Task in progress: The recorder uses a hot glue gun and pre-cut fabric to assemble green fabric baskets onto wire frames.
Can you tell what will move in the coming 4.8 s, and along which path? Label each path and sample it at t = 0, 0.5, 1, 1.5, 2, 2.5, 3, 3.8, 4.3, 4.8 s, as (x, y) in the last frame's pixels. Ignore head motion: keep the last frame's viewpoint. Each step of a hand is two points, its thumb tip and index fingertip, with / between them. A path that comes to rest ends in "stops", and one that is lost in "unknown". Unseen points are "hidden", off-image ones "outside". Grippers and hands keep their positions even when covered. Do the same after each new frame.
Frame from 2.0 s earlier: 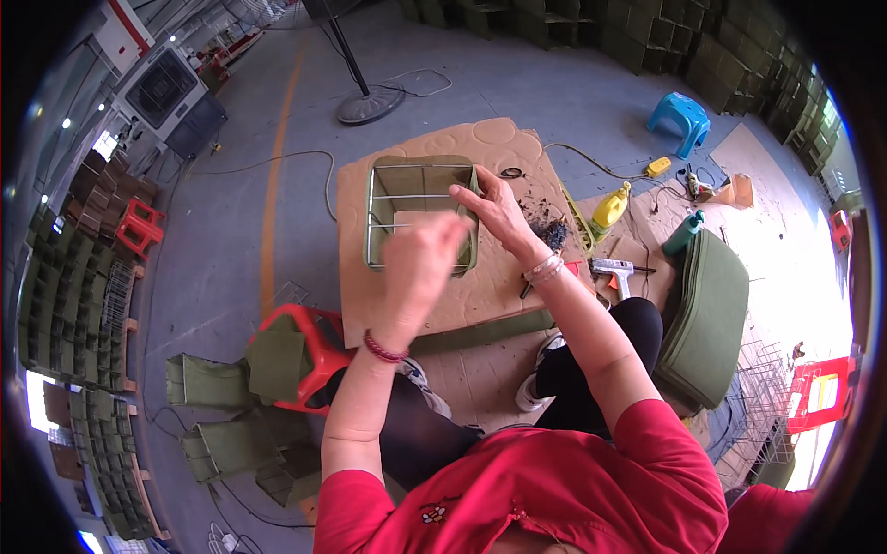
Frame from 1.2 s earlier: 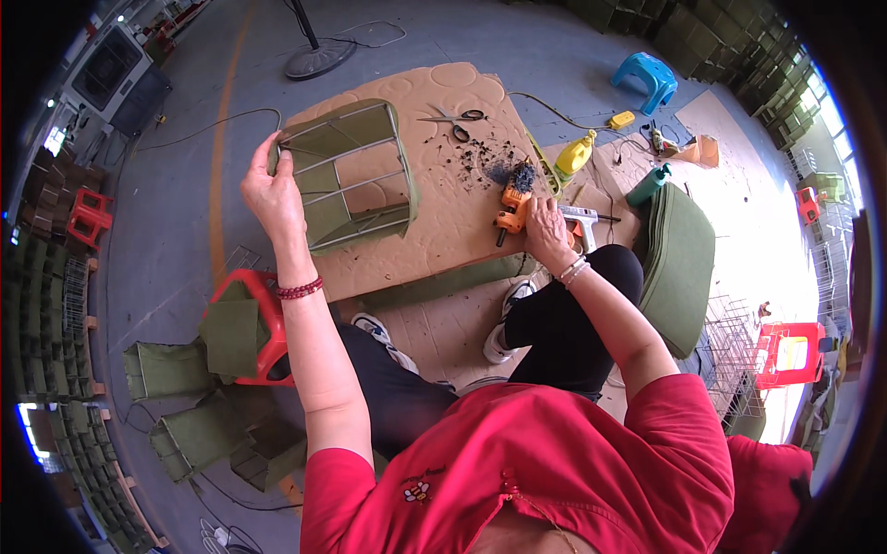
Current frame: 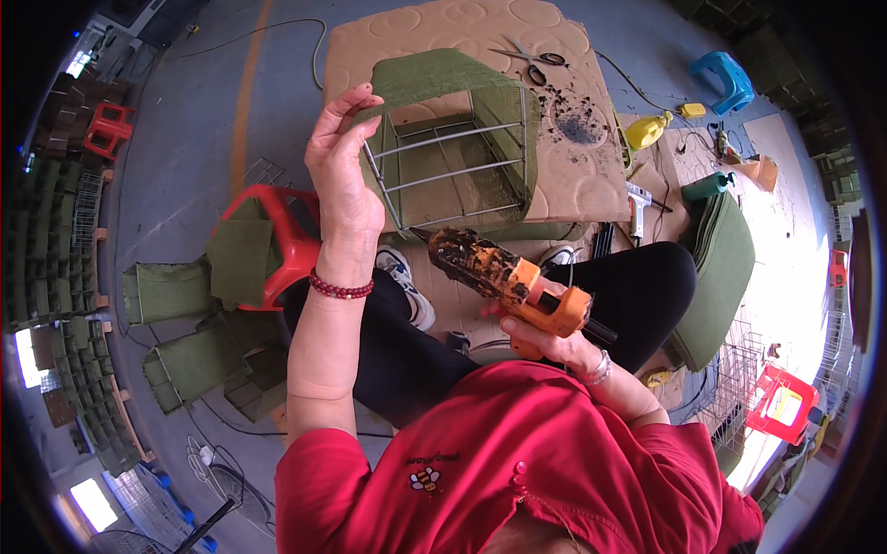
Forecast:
orange hot glue gun: (510, 281) (498, 287) (501, 288) (493, 284) (493, 279) (498, 284) (511, 287) (535, 286) (550, 285) (565, 282)
right hand: (502, 324)/(491, 289) (492, 327)/(484, 309) (493, 326)/(488, 314) (483, 321)/(484, 307) (482, 317)/(485, 308) (490, 319)/(491, 312) (500, 323)/(502, 315) (518, 323)/(517, 308) (528, 320)/(532, 311) (538, 317)/(540, 301)

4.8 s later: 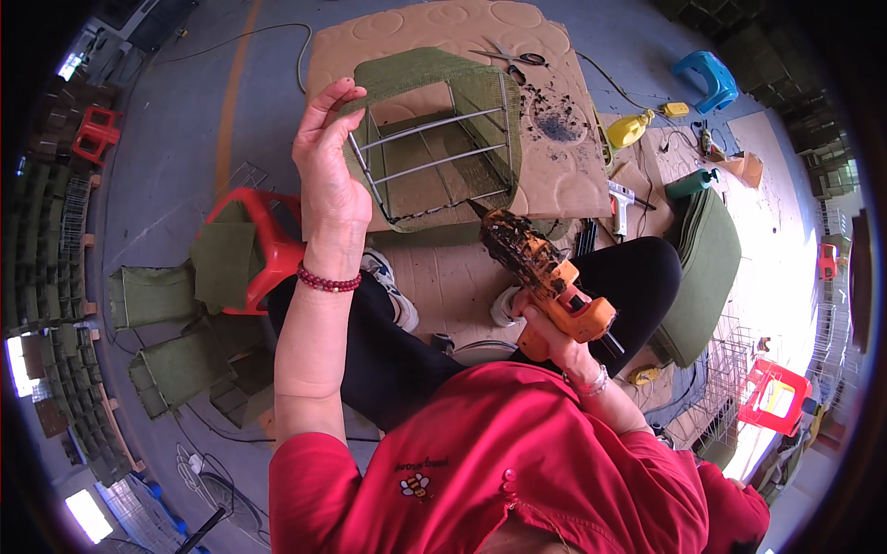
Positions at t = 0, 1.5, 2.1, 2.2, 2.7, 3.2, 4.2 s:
orange hot glue gun: (546, 277) (584, 278) (580, 279) (583, 276) (592, 261) (592, 263) (593, 252)
right hand: (520, 313)/(521, 296) (553, 305)/(558, 303) (551, 307)/(555, 303) (554, 304)/(558, 299) (564, 292)/(566, 280) (565, 294)/(566, 282) (565, 284)/(570, 278)

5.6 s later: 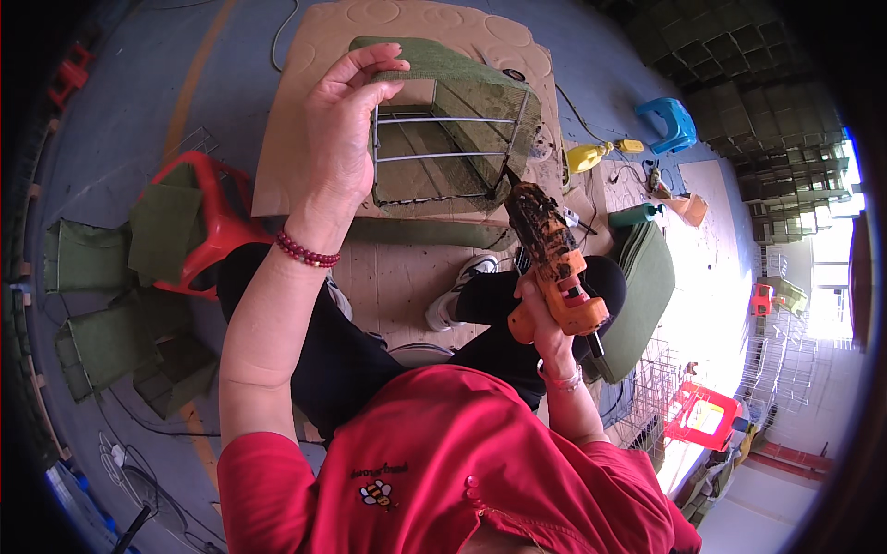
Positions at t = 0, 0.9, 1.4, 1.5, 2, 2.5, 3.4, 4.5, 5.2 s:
orange hot glue gun: (553, 259) (519, 279) (523, 280) (522, 282) (508, 281) (486, 282) (448, 279) (450, 252) (450, 245)
right hand: (525, 284)/(524, 276) (487, 313)/(495, 307) (495, 312)/(499, 306) (493, 312)/(497, 307) (479, 314)/(483, 305) (458, 317)/(464, 311) (428, 319)/(436, 286) (428, 296)/(435, 258) (418, 289)/(427, 253)

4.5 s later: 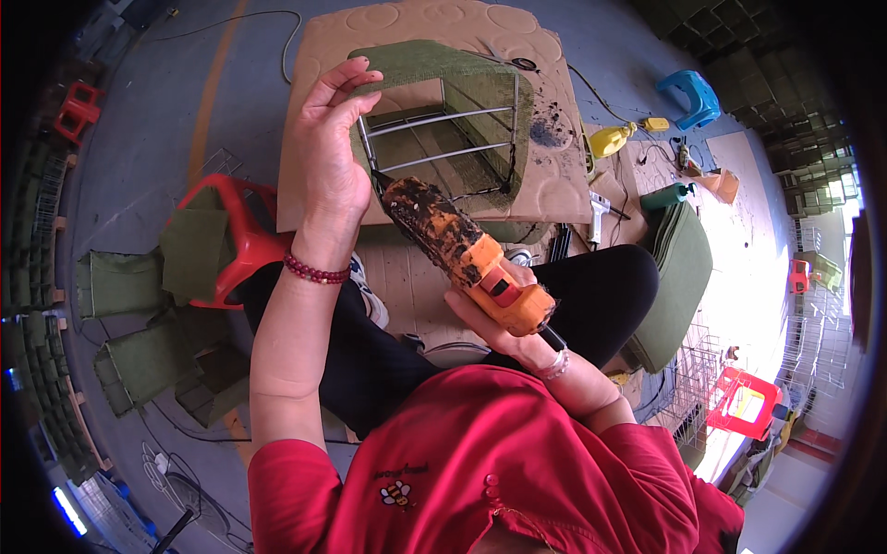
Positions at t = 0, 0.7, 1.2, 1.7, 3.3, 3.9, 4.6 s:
orange hot glue gun: (468, 256) (468, 249) (474, 248) (468, 241) (579, 238) (575, 247) (575, 245)
right hand: (449, 301)/(454, 264) (438, 296)/(445, 259) (448, 295)/(452, 254) (441, 283)/(445, 256) (544, 269)/(559, 254) (543, 278)/(555, 261) (548, 273)/(551, 259)

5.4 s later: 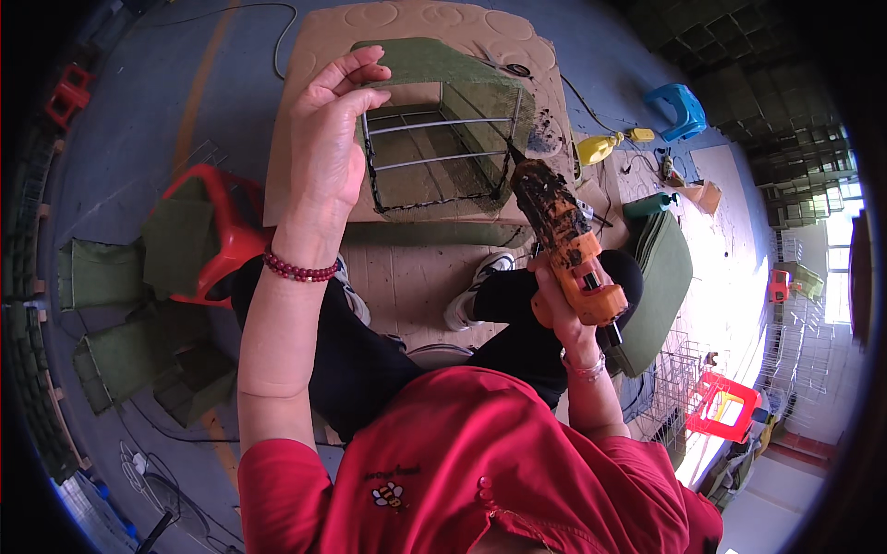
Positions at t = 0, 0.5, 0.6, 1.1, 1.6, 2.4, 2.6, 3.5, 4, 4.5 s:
green fabric basket with wire frame: (442, 129) (443, 130) (442, 130) (444, 130) (442, 130) (440, 130) (441, 124) (394, 91) (385, 98) (367, 117)
orange hot glue gun: (565, 242) (567, 243) (560, 249) (563, 252) (558, 259) (553, 263) (574, 267) (552, 156) (566, 171) (566, 171)
right hand: (541, 271)/(540, 263) (541, 270)/(538, 263) (539, 273)/(538, 266) (538, 279)/(539, 273) (535, 285)/(536, 279) (533, 289)/(532, 282) (544, 298)/(546, 274) (538, 155)/(537, 166) (600, 174)/(592, 185) (610, 142)/(601, 151)

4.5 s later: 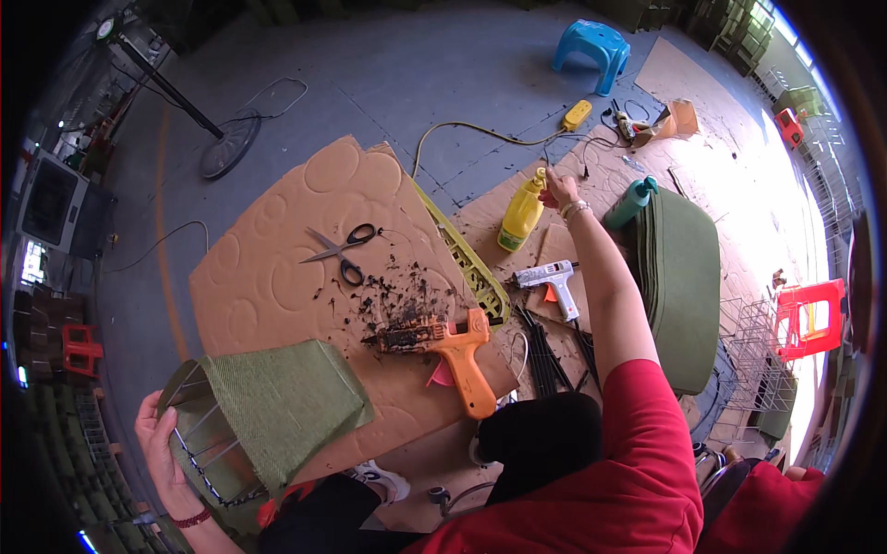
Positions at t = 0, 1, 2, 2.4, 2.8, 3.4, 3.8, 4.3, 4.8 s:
green fabric basket with wire frame: (263, 418) (279, 345) (279, 345) (279, 345) (275, 346) (275, 342) (273, 340) (277, 346) (276, 347)
left hand: (173, 406)/(165, 386) outside/(107, 504) outside/(335, 532) (333, 492)/(314, 488) (293, 470)/(273, 461) (271, 452)/(256, 451) (269, 448)/(256, 441) (272, 442)/(265, 430) (266, 441)/(261, 429)
right hand: (552, 167)/(550, 183) (298, 328)/(232, 267) outside/(340, 503) (356, 458)/(326, 456) (325, 444)/(289, 446) (316, 441)/(276, 435) (302, 438)/(281, 436) (300, 462)/(265, 454) (300, 451)/(256, 443)

